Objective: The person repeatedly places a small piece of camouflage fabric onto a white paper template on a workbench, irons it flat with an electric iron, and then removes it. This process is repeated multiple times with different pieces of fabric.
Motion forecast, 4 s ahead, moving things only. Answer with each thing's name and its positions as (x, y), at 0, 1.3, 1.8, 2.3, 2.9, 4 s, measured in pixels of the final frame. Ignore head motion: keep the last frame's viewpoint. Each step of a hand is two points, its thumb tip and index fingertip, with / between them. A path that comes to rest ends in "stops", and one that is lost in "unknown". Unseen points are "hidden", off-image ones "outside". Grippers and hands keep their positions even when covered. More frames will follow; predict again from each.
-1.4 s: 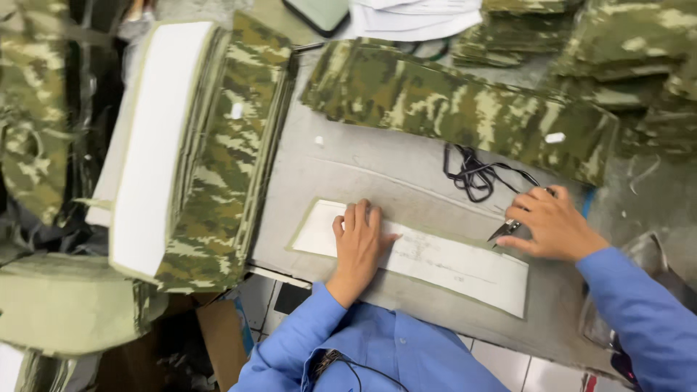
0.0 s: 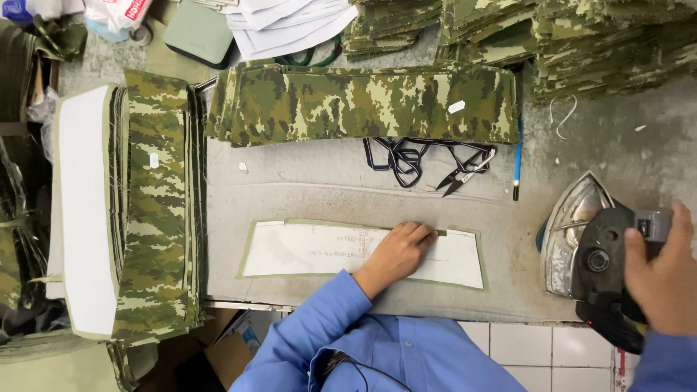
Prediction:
electric steam iron: (604, 253) (360, 241) (348, 245) (569, 264) (596, 256) (596, 256)
white paper template: (363, 253) (363, 253) (363, 253) (369, 253) (367, 252) (360, 178)
camouflage fabric piece with white backing: (363, 253) (300, 253) (333, 253) (366, 254) hidden (482, 187)
left hand: (428, 243)/(434, 232) (283, 240)/(286, 233) (276, 248)/(277, 226) (257, 246)/(253, 237) (246, 256)/(247, 255) (315, 209)/(329, 194)
right hand: (629, 232)/(672, 203) (337, 249)/(323, 216) (323, 260)/(309, 231) (567, 253)/(600, 212) (479, 255)/(492, 248) (558, 188)/(647, 204)

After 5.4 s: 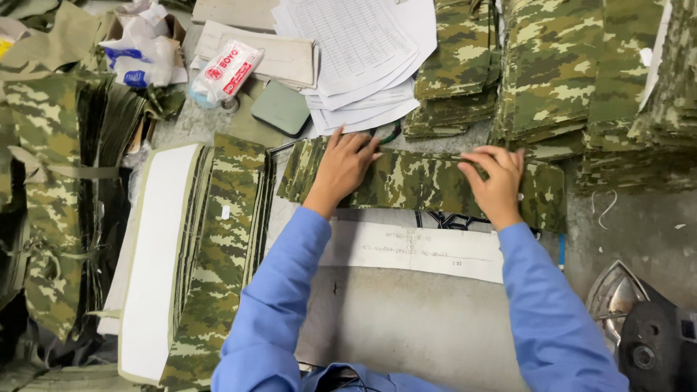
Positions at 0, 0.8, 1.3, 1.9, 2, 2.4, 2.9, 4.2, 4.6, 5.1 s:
white paper template: (412, 248) (412, 248) (412, 248) (412, 248) (412, 248) (412, 248) (412, 248) (412, 248) (412, 248) (409, 312)
camouflage fabric piece with white backing: (156, 261) (157, 254) outside (443, 342) (451, 351) (471, 342) (491, 334) (435, 328) (405, 324) (405, 324)
left hand: (374, 153)/(373, 139) (138, 302)/(113, 311) outside (358, 305)/(362, 285) (398, 313)/(399, 305) (459, 325)/(458, 318) (470, 314)/(474, 311) (337, 300)/(332, 291) (309, 276)/(293, 261) (304, 295)/(298, 289)
right hand: (462, 165)/(466, 159) (430, 316)/(428, 313) outside (421, 377)/(444, 323) (405, 380)/(420, 338) (499, 339)/(510, 328) (481, 302)/(476, 304) (536, 340)/(559, 330) (523, 311)/(541, 297) (526, 333)/(530, 319)

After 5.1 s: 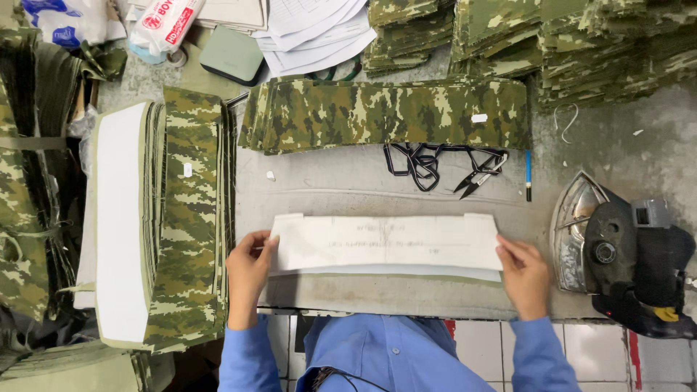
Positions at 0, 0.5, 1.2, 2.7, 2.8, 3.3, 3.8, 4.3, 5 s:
thread snips with black cord: (479, 176) (479, 176) (464, 174) (285, 197) (286, 199) (297, 202) (462, 197) (467, 199) (478, 175)
white paper template: (384, 243) (384, 251) (385, 251) (368, 248) stops
camouflage fabric piece with white backing: (387, 274) (387, 274) (387, 274) (387, 274) (387, 274) (387, 274) (387, 274) (377, 245) (382, 247)
left hand: (276, 237)/(271, 234) (279, 246)/(273, 243) (278, 247)/(276, 243) (300, 250)/(301, 236) (301, 250)/(302, 235) (306, 250)/(303, 234) (407, 228)/(400, 213) (441, 220)/(445, 222) (443, 238)/(449, 229)
right hand: (498, 248)/(501, 235) (495, 260)/(494, 247) (483, 175)/(466, 169) (304, 220)/(310, 195) (304, 219)/(310, 194) (315, 216)/(322, 191) (463, 217)/(468, 192) (460, 223)/(462, 198) (637, 221)/(675, 197)

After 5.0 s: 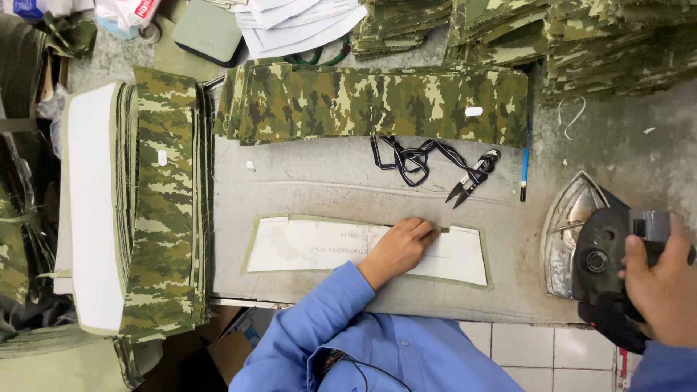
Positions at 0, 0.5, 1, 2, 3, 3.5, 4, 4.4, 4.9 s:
electric steam iron: (604, 255) (487, 269) (391, 239) (374, 245) (594, 245) stops
white paper template: (365, 246) (365, 246) (365, 246) (365, 246) (366, 248) (372, 187) stops
camouflage fabric piece with white backing: (365, 246) (341, 246) (327, 248) hidden hidden (362, 250) (498, 240) (387, 95) (378, 98)
left hand: (429, 239)/(436, 229) (401, 239)/(408, 230) (307, 236)/(319, 230) (284, 243)/(282, 225) (244, 251)/(245, 247) (258, 253)/(246, 241) (341, 252)/(353, 236) (309, 75)/(293, 72) (100, 179)/(85, 187)
right hand: (632, 235)/(677, 212) (483, 273)/(498, 244) (370, 248)/(378, 218) (350, 266)/(356, 238) (477, 255)/(492, 246) (355, 278)/(364, 236) (522, 265)/(587, 260) (497, 121)/(511, 98) (443, 189)/(446, 179)

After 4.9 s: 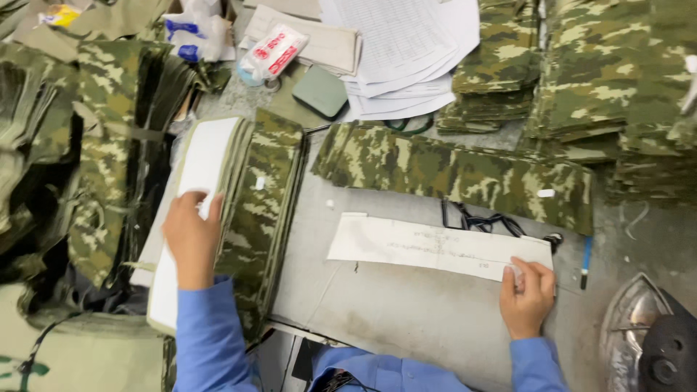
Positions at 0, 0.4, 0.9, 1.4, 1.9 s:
camouflage fabric piece with white backing: (196, 191) (185, 230) (267, 317) (427, 312) (498, 326)
left hand: (225, 196)/(209, 199) (181, 274)/(160, 282) (307, 369)/(308, 358) (360, 278)/(360, 270) (457, 304)/(452, 298)
right hand: (513, 267)/(518, 258) (470, 278)/(472, 269) (400, 360)/(418, 306) (492, 310)/(510, 298) (487, 327)/(520, 312)

